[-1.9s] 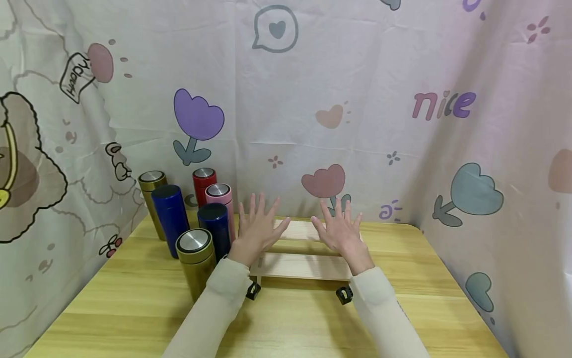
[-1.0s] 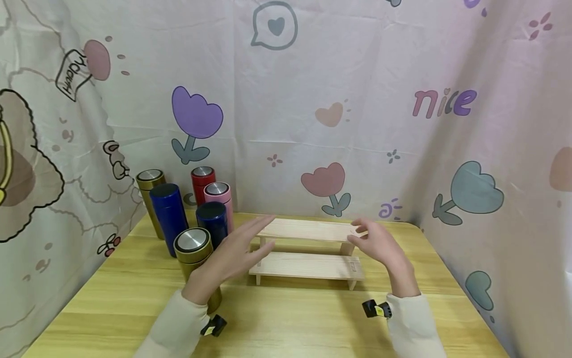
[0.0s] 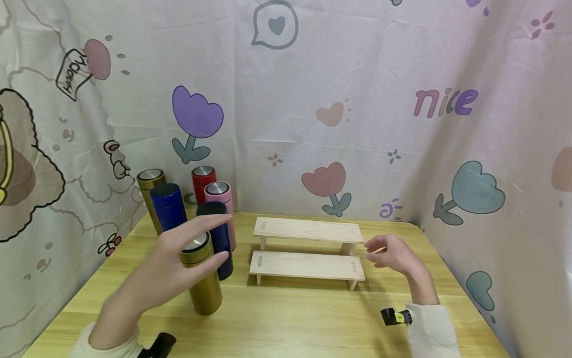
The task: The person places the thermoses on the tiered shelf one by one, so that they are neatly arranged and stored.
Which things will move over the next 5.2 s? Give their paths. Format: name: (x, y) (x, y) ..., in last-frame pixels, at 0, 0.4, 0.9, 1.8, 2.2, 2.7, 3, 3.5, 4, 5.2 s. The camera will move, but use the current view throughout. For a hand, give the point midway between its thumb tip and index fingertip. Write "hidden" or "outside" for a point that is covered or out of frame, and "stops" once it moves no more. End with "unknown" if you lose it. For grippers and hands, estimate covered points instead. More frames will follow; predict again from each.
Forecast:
left hand: (220, 241) (179, 234) (168, 240) (180, 249) (188, 258) (191, 269) (191, 269) (192, 272) (192, 274) (208, 269)
right hand: (362, 256) (360, 262) (356, 266) stops

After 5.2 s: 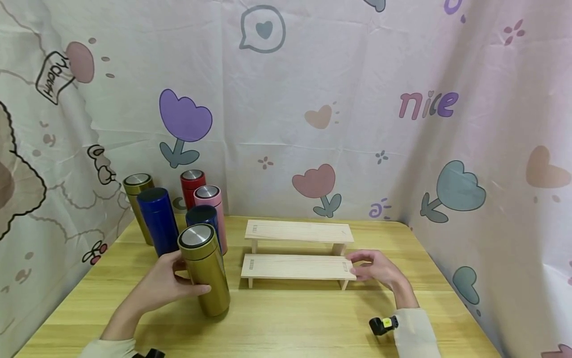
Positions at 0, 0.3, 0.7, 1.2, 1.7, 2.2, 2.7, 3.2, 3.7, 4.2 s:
left hand: (198, 274) (206, 272) (213, 269) (223, 260) (227, 256) (239, 247) (251, 236) (266, 227) (273, 217) (281, 211)

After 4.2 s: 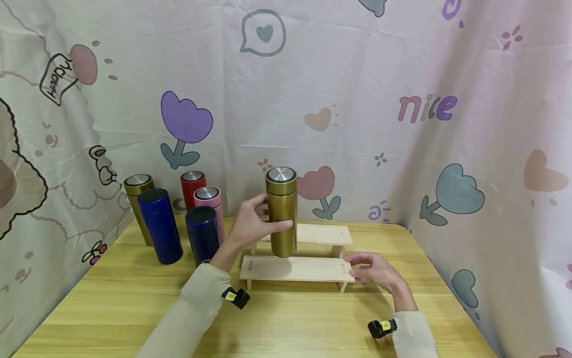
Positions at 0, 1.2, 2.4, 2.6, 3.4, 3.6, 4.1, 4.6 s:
left hand: (280, 212) (305, 203) (331, 197) (333, 198) (335, 198) (335, 198) (335, 197) (326, 200)

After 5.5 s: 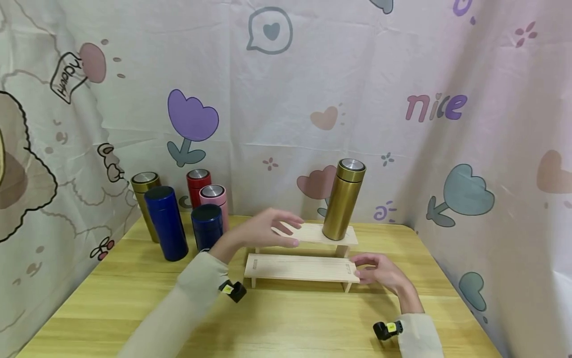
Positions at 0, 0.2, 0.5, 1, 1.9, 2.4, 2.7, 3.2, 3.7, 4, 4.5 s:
left hand: (296, 235) (284, 241) (267, 248) (235, 256) (191, 262) (178, 253) (185, 249) (190, 249) (194, 250) (195, 249) (199, 250)

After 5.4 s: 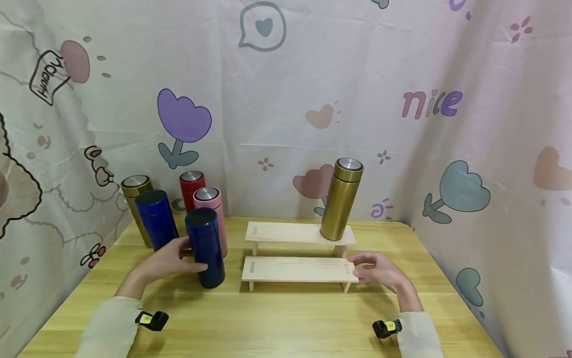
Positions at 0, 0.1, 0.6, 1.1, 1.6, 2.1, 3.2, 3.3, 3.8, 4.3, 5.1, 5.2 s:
left hand: (197, 254) (197, 254) (197, 255) (198, 256) (198, 256) (199, 255) (199, 255) (200, 255) (202, 252) (205, 243) (210, 228) (211, 226)

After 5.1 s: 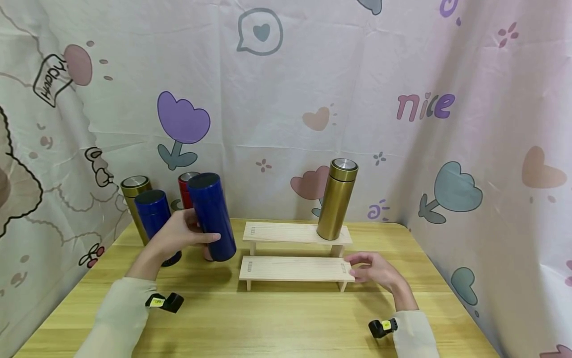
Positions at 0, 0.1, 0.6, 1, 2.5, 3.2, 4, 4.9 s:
left hand: (208, 227) (209, 225) (216, 213) (223, 207) (246, 204) (261, 202) (275, 202) (283, 202)

